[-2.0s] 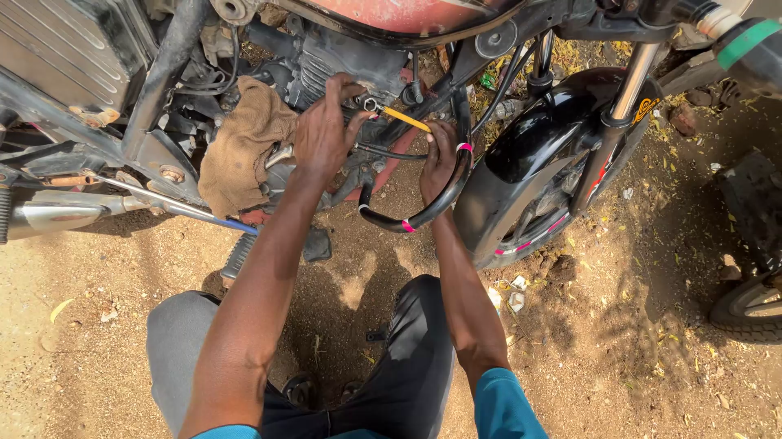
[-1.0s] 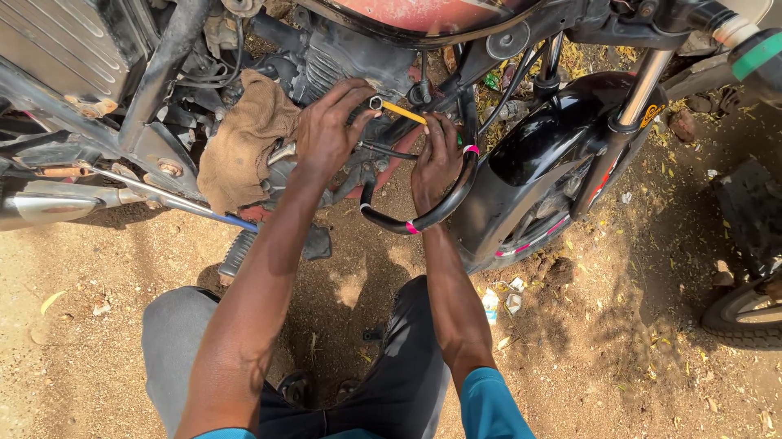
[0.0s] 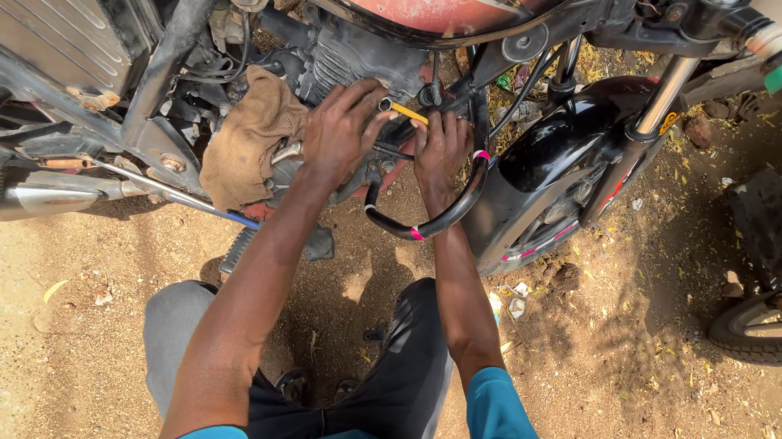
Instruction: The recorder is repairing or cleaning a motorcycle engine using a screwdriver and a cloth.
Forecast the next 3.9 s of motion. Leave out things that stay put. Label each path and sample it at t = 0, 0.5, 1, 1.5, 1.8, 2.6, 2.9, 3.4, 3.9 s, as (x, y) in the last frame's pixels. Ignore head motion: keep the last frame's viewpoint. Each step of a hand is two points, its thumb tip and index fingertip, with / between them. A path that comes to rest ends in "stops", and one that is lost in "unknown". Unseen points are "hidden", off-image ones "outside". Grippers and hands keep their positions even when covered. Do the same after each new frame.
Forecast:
left hand: (389, 118)/(382, 90) (384, 112)/(336, 78) (384, 111)/(333, 79) (385, 114)/(334, 87) (387, 113)/(335, 87) (385, 111)/(337, 89) (383, 113)/(335, 88) (386, 123)/(360, 80) (370, 116)/(377, 89)
right hand: (412, 120)/(429, 121) (408, 122)/(424, 124) (404, 122)/(423, 127) (404, 122)/(424, 127) (406, 120)/(424, 130) (404, 122)/(425, 128) (408, 122)/(427, 124) (411, 120)/(427, 122) (420, 135)/(428, 130)

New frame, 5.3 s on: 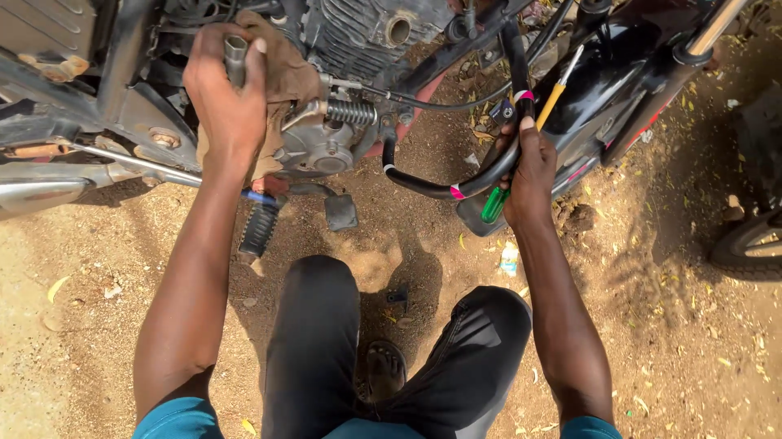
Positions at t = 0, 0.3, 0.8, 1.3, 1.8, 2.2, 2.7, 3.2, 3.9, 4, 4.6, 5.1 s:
yellow screwdriver with green handle: (541, 118) (539, 119) (548, 118) (558, 118) (537, 161) (517, 159) (501, 162) (505, 164) (508, 166) (509, 164) (510, 132) (428, 129)
metal tubular socket spanner: (235, 59) (273, 82) (432, 213) (394, 140) (420, 131) (362, 72) outside (190, 33) (242, 65) (239, 64) (260, 69) (260, 69)
brown cloth rag: (281, 83) (285, 76) (467, 193) (417, 136) (459, 135) (432, 169) (421, 162) (430, 159) (429, 163) (430, 162) (424, 171) (396, 168)
left hand: (255, 43)/(243, 40) (279, 83)/(268, 64) (461, 215)/(443, 187) (401, 152)/(400, 125) (447, 135)/(441, 113) (390, 85)/(369, 72) outside (258, 34)/(251, 35) (256, 64)/(234, 60) (246, 67)/(226, 56) (434, 184)/(438, 166) (448, 171)/(445, 171)
right hand: (531, 120)/(503, 137) (527, 118)/(502, 136) (538, 119)/(520, 136) (544, 117)/(531, 135) (496, 159)/(511, 116) (486, 153)/(495, 126) (479, 147)/(489, 122) (488, 149)/(495, 119) (485, 155)/(493, 122) (489, 158)/(496, 122) (461, 152)/(466, 125) (454, 186)/(449, 151)

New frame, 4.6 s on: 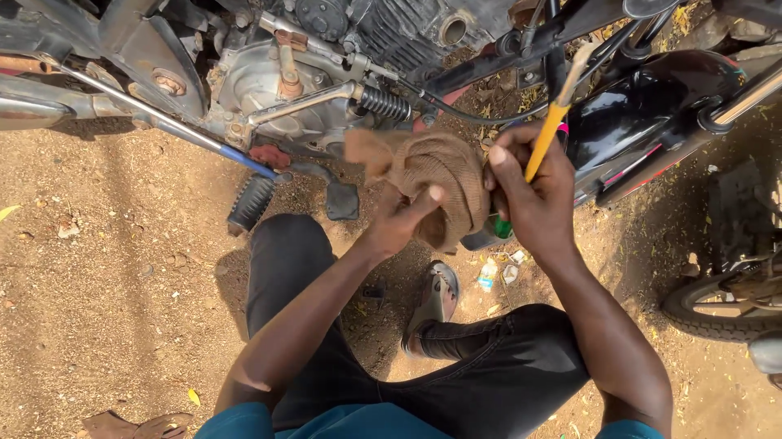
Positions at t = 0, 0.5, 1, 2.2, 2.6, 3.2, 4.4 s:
yellow screwdriver with green handle: (536, 159) (447, 134) (487, 181) (524, 143) (524, 146) (555, 154) (496, 168)
metal tubular socket spanner: (281, 27) (281, 27) (281, 27) (303, 7) (296, 2) (423, 190) hidden
brown cloth rag: (434, 177) (403, 166) (400, 118) (463, 141) (464, 146) (457, 139) (509, 163)
left hand: (442, 193)/(448, 174) (459, 183)/(453, 180) (441, 161)/(444, 163) (271, 0)/outside outside (433, 143)/(447, 135) (509, 168)/(503, 157)
right hand: (482, 168)/(491, 140) (460, 198)/(463, 161) (441, 192)/(465, 153) (509, 140)/(533, 129) (509, 144)/(529, 130) (524, 171)/(517, 137) (499, 209)/(483, 209)

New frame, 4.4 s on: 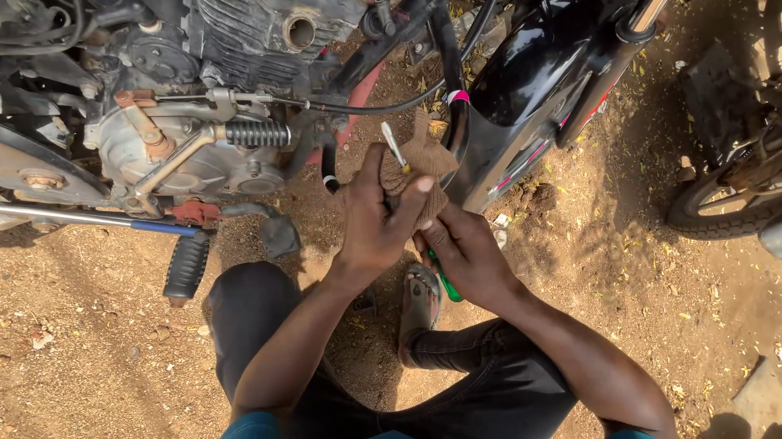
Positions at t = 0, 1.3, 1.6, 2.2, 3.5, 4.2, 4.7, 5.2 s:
yellow screwdriver with green handle: (409, 177) (240, 181) (281, 185) (333, 134) (321, 137) (330, 132) (324, 132) (322, 131)
brown cloth rag: (419, 168) (282, 188) (303, 192) (344, 157) (325, 157) (334, 157) stops
black spark plug cap with lead: (379, 21) (379, 21) (362, 61) (365, 110) (340, 119) (349, 113) stops
left hand: (419, 175)/(413, 162) (267, 176)/(252, 164) (314, 177)/(307, 168) (382, 133)/(352, 90) (353, 129)/(330, 109) stops
right hand: (427, 219)/(415, 220) (397, 62)/(408, 24) (385, 44)/(385, 29) (407, 60)/(380, 75) (363, 118)/(348, 82) (382, 76)/(365, 78) (377, 79)/(362, 78) (377, 79)/(358, 64)

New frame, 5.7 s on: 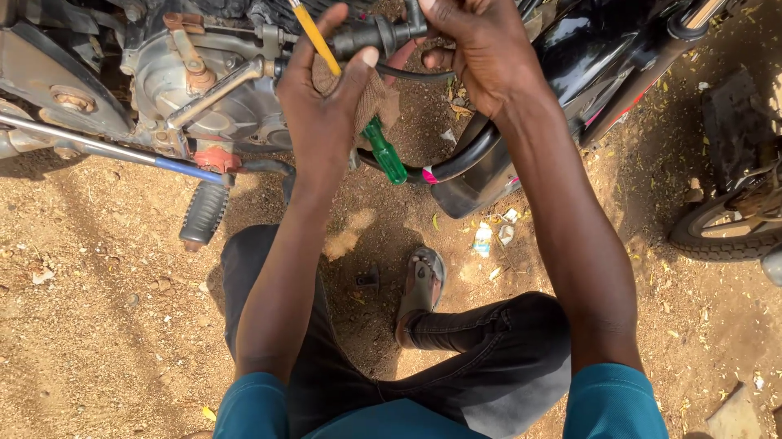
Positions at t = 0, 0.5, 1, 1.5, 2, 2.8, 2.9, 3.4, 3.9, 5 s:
yellow screwdriver with green handle: (330, 61) (371, 58) (348, 46) (351, 101) (348, 49) (296, 26) (300, 48) (373, 50) (358, 27) (342, 33)
brown cloth rag: (360, 95) (372, 88) (373, 72) (373, 86) (345, 74) (342, 68) (322, 78) (334, 101) (346, 124) (381, 126)
black spark plug cap with lead: (370, 35) (392, 33) (386, 41) (393, 46) (388, 42) (384, 28) (379, 23) outside outside outside
left hand: (372, 59)/(343, 14) (414, 65)/(375, 20) (372, 29)/(360, 21) (341, 20)/(330, 7) (374, 46)/outside (334, 2)/(296, 7) (338, 21)/(313, 20) (351, 66)/(372, 4) (344, 29)/outside (369, 31)/(362, 3)

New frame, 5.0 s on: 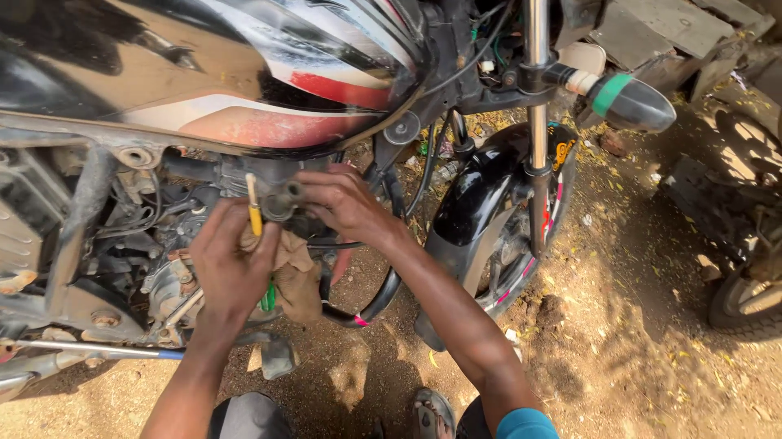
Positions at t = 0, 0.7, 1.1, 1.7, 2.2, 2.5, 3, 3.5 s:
yellow screwdriver with green handle: (257, 226) (264, 235) (271, 228) (256, 239) (258, 257) (260, 239) (274, 259) (272, 222)
brown cloth rag: (293, 268) (297, 251) (287, 263) (292, 271) (293, 287) (282, 254) (281, 242) (285, 277)
black spark plug cap with lead: (282, 200) (244, 185) (233, 182) (282, 224) (300, 232) (302, 216) (233, 184) (238, 201)
left hand: (274, 220)/(264, 210) (280, 219)/(262, 206) (268, 227)/(265, 207) (272, 228)/(250, 219) (267, 229)/(264, 212) (279, 228)/(265, 206) (263, 208)/(242, 209) (275, 228)/(262, 207)

